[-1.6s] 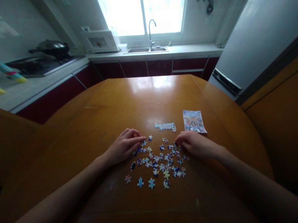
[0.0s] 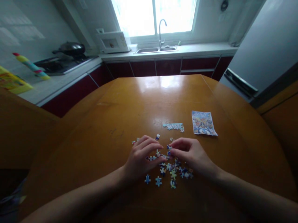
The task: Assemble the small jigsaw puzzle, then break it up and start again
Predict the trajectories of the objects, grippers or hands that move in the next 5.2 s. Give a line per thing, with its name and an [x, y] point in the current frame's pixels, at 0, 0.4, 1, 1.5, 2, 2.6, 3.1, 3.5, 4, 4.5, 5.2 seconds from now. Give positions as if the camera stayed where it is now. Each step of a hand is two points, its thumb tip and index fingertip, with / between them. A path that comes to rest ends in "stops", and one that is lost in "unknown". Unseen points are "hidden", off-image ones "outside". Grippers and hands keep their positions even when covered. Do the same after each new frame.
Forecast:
pale blue and lilac jigsaw piece: [169, 153] [166, 157] [165, 154] [164, 154] [162, 129] [165, 128] stops
left hand: [166, 159]/[163, 151] [166, 162]/[165, 157] [162, 157]/[162, 154] [162, 157]/[163, 157] [160, 132]/[161, 133] [164, 129]/[165, 130] [163, 129]/[167, 129] [162, 128]/[167, 128] [156, 127]/[165, 129] [156, 128]/[166, 128] [155, 133]/[153, 132]
right hand: [169, 152]/[169, 149] [166, 153]/[168, 155] [168, 157]/[166, 149] [168, 158]/[166, 159] [191, 120]/[187, 117] [182, 125]/[177, 121] [182, 126]/[178, 123] [180, 127]/[176, 125] [183, 126]/[178, 125] [193, 120]/[187, 120] [184, 145]/[180, 145]

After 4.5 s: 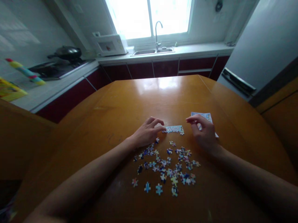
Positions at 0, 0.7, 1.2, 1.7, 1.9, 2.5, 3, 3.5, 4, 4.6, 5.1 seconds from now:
white and dark purple jigsaw piece: [157, 141] [157, 141] [162, 148] stops
left hand: [155, 132]/[166, 131] [154, 137]/[152, 136] [162, 145]/[162, 147] [148, 118]/[150, 114] [144, 115]/[145, 113] [146, 117]/[147, 114] [146, 118]/[148, 116] [147, 119]/[148, 116] stops
right hand: [193, 123]/[187, 123] [185, 149]/[181, 149] [176, 160]/[175, 161] [184, 146]/[186, 151] [184, 147]/[186, 149] [185, 145]/[186, 148] [186, 145]/[187, 148] stops

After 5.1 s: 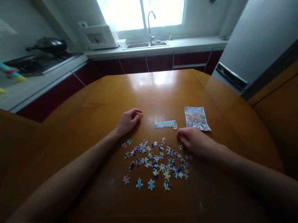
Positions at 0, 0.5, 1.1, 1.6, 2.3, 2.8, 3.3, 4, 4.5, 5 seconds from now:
light blue jigsaw piece: [151, 185] [151, 185] [151, 185] [151, 185] [151, 189] [153, 191] hidden hidden [161, 149] [166, 141]
left hand: [140, 115]/[142, 114] [140, 116]/[142, 114] [141, 116]/[143, 115] [141, 116]/[143, 114] [141, 116]/[143, 115] [141, 116]/[143, 114] [141, 116]/[143, 114] [141, 116]/[143, 114] [141, 115]/[142, 113] [163, 145]/[165, 137]
right hand: [181, 138]/[179, 143] [174, 154]/[168, 159] [172, 156]/[166, 160] [169, 155]/[164, 157] [155, 191]/[149, 184] [155, 192]/[155, 187] [156, 195]/[158, 192] [158, 175]/[152, 173] [164, 155]/[161, 146] [170, 143]/[165, 132]

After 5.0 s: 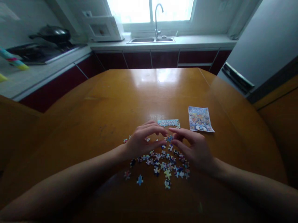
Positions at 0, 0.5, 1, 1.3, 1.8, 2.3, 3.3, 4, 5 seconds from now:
light blue jigsaw piece: [169, 139] [168, 141] [168, 139] [168, 138] [168, 139] [167, 138] [154, 127] [142, 131] [145, 133]
left hand: [166, 143]/[169, 135] [168, 146]/[166, 142] [168, 145]/[166, 140] [167, 144]/[166, 139] [167, 144]/[169, 137] [167, 142]/[164, 139] [153, 128]/[152, 126] [141, 133]/[142, 131] [144, 124]/[145, 124]
right hand: [173, 142]/[169, 130] [181, 130]/[179, 121] [189, 121]/[188, 120] [174, 139]/[173, 135] [171, 142]/[168, 134] [192, 119]/[188, 116] [252, 92]/[251, 84] [234, 96]/[230, 93] [206, 112]/[201, 113]

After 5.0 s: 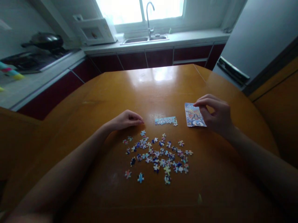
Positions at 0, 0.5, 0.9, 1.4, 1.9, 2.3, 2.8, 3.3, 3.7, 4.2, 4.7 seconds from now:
right hand: [200, 107]/[195, 108] [173, 149]/[172, 151] [174, 152]/[170, 156] [173, 150]/[168, 154] [171, 154]/[167, 154] [169, 154]/[171, 150] [170, 150]/[169, 150] [169, 150]/[170, 148] [169, 148]/[169, 148] [171, 148]/[170, 149] [174, 141]/[172, 143]

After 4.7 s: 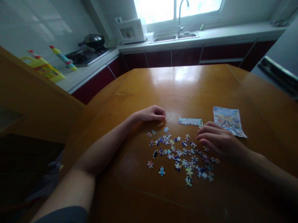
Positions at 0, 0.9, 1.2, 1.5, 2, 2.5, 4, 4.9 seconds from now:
right hand: [202, 142]/[198, 145] [202, 140]/[199, 143] [203, 139]/[200, 142] [203, 145]/[200, 145] [204, 149]/[202, 151] [203, 146]/[201, 147] [184, 152]/[182, 153] [182, 153]/[180, 155]

